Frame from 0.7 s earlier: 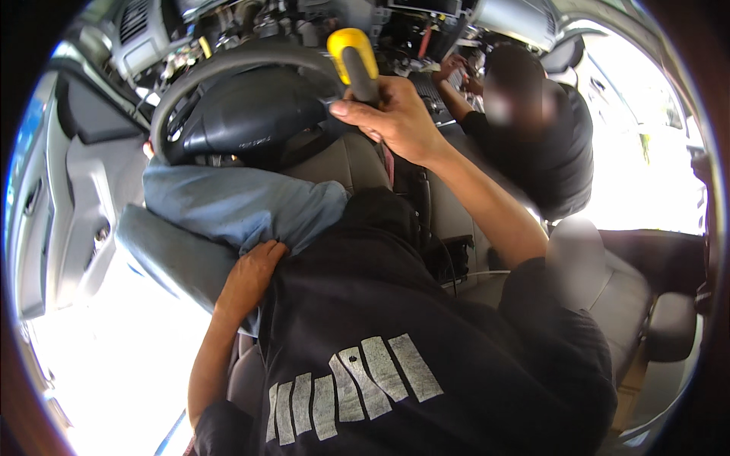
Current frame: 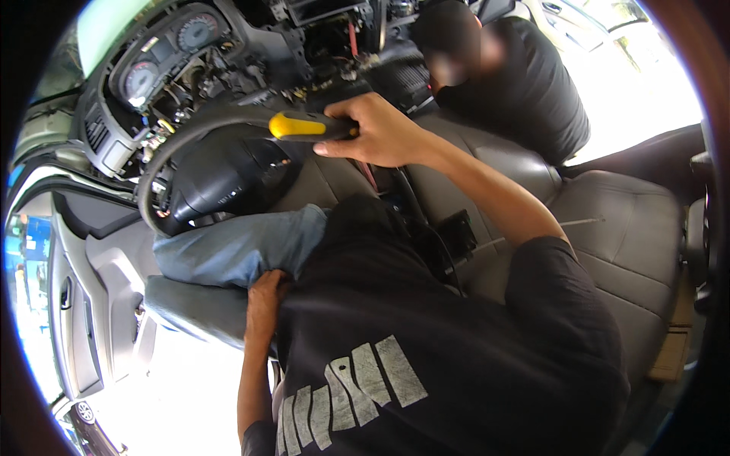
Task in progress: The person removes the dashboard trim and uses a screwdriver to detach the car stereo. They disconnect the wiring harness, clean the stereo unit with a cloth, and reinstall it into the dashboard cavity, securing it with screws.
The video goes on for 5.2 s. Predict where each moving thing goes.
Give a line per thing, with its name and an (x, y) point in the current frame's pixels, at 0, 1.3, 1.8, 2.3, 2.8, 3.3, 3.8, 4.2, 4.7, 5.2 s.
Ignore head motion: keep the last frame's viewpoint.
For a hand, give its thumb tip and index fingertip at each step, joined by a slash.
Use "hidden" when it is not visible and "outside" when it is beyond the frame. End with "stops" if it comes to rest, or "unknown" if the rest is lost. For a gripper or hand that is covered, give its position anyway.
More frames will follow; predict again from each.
yellow and black screwdriver: (325, 129) (287, 270) (288, 265) (301, 52) outside (336, 9) (338, 8) (332, 16) (323, 8) (317, 7)
left hand: (285, 284)/(285, 278) (254, 274)/(272, 262) (265, 269)/(287, 264) (265, 109)/(285, 119) (270, 34)/(283, 27) (270, 29)/(282, 19) (284, 26)/(297, 17) (289, 23)/(299, 28) (299, 10)/(296, 17) (298, 9)/(309, 13)
right hand: (322, 152)/(335, 136) (290, 276)/(274, 268) (294, 274)/(279, 261) (290, 84)/(299, 50) (343, 5)/outside (334, 15)/outside (337, 13)/outside (330, 22)/(354, 5) (320, 12)/outside outside/(342, 1)

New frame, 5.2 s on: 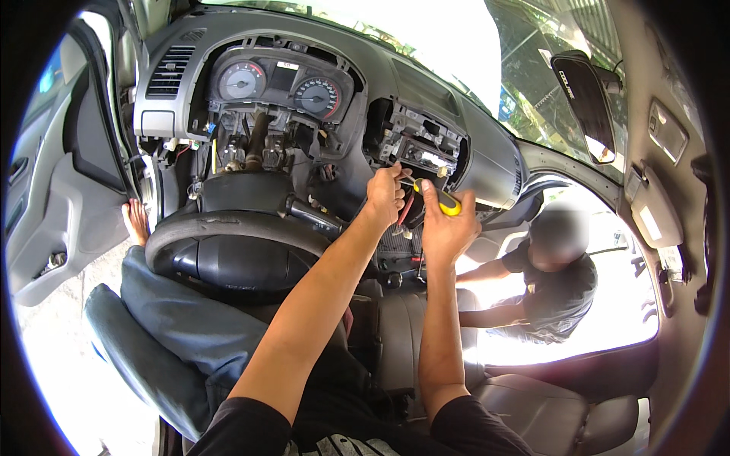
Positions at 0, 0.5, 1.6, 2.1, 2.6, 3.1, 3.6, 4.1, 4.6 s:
yellow and black screwdriver: (430, 193) (436, 189) (436, 193) (441, 193) (434, 193) (434, 192) (441, 191) (443, 193) (450, 198)
left hand: (398, 160)/(404, 172) (404, 159)/(411, 172) (412, 160)/(414, 178) (412, 160)/(417, 177) (407, 159)/(414, 174) (401, 164)/(410, 176) (418, 171)/(430, 177) (419, 163)/(430, 170) (419, 158)/(430, 167)
right hand: (433, 184)/(449, 204) (453, 192)/(468, 207) (450, 197)/(457, 197) (454, 189)/(447, 207) (434, 198)/(452, 196) (430, 197)/(443, 195) (443, 189)/(453, 193) (444, 191)/(455, 191) (448, 196)/(457, 196)

